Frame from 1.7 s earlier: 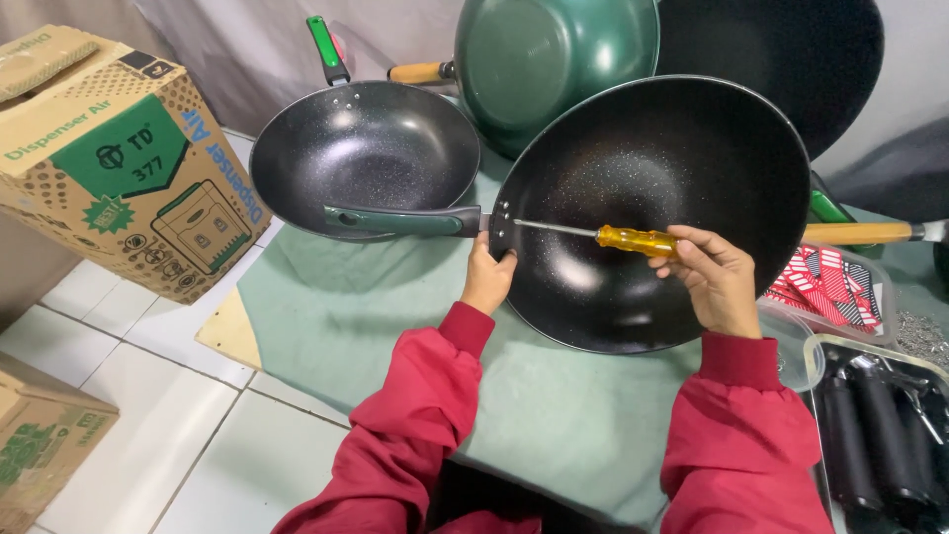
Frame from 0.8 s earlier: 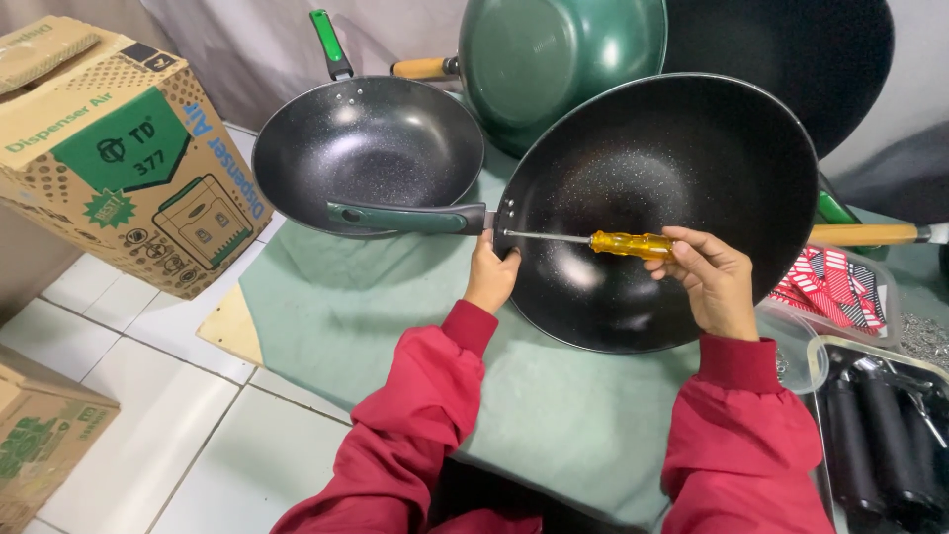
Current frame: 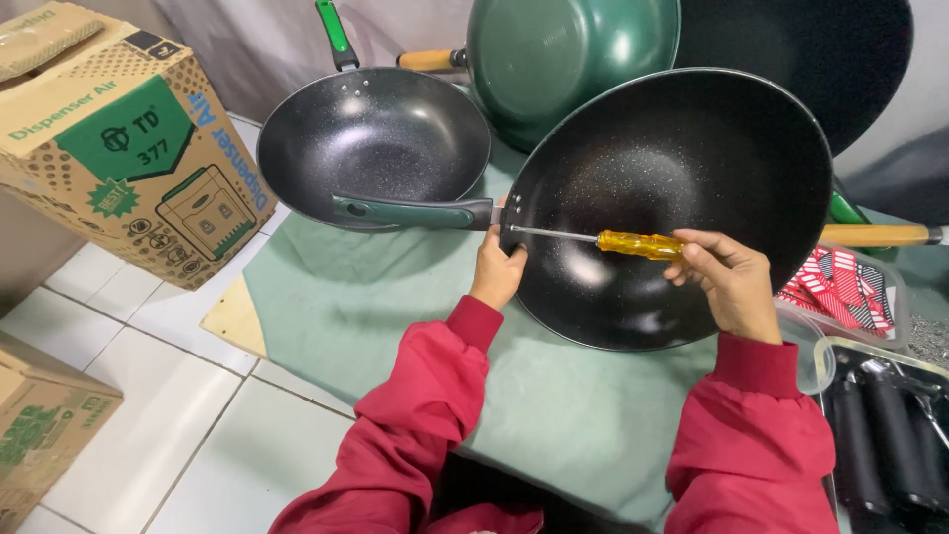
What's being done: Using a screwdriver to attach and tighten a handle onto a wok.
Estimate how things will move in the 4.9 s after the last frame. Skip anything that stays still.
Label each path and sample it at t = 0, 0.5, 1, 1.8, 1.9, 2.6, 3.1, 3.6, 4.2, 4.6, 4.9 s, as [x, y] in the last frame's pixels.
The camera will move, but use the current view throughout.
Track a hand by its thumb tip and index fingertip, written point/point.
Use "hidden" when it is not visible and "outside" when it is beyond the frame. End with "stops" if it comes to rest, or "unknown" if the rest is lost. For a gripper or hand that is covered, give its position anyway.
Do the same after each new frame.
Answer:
left hand: [520, 243]/[514, 236] [520, 245]/[517, 232] [519, 244]/[514, 236] [520, 246]/[514, 237] [519, 243]/[515, 235] [523, 240]/[519, 228] [521, 243]/[516, 234] [522, 244]/[511, 230] [520, 249]/[499, 216] stops

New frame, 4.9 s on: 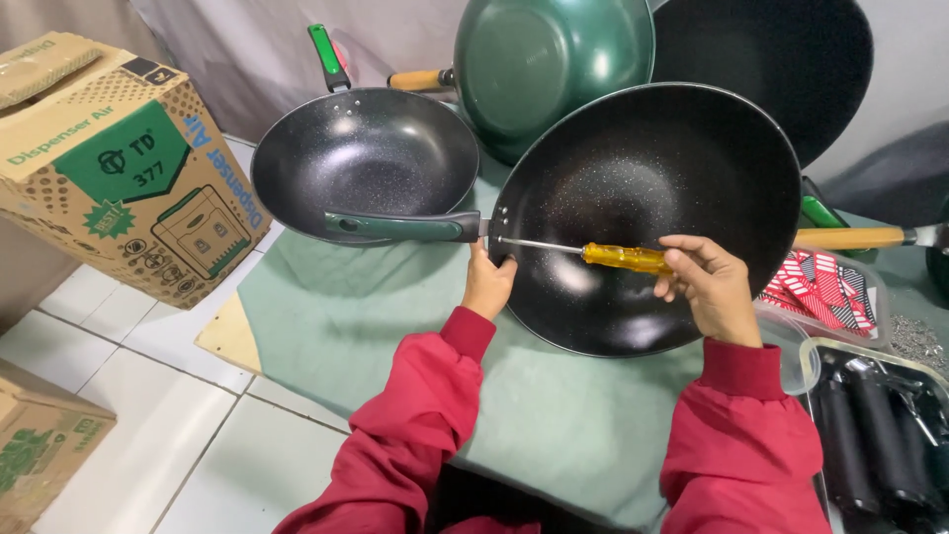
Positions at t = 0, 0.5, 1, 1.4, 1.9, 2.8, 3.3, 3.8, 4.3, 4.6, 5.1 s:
right hand: [668, 256]/[663, 238] [668, 260]/[663, 241] [663, 263]/[662, 242] [658, 272]/[660, 245] [660, 264]/[656, 245] [662, 271]/[663, 241] [659, 270]/[659, 242] [665, 263]/[659, 244] [663, 267]/[660, 249] stops

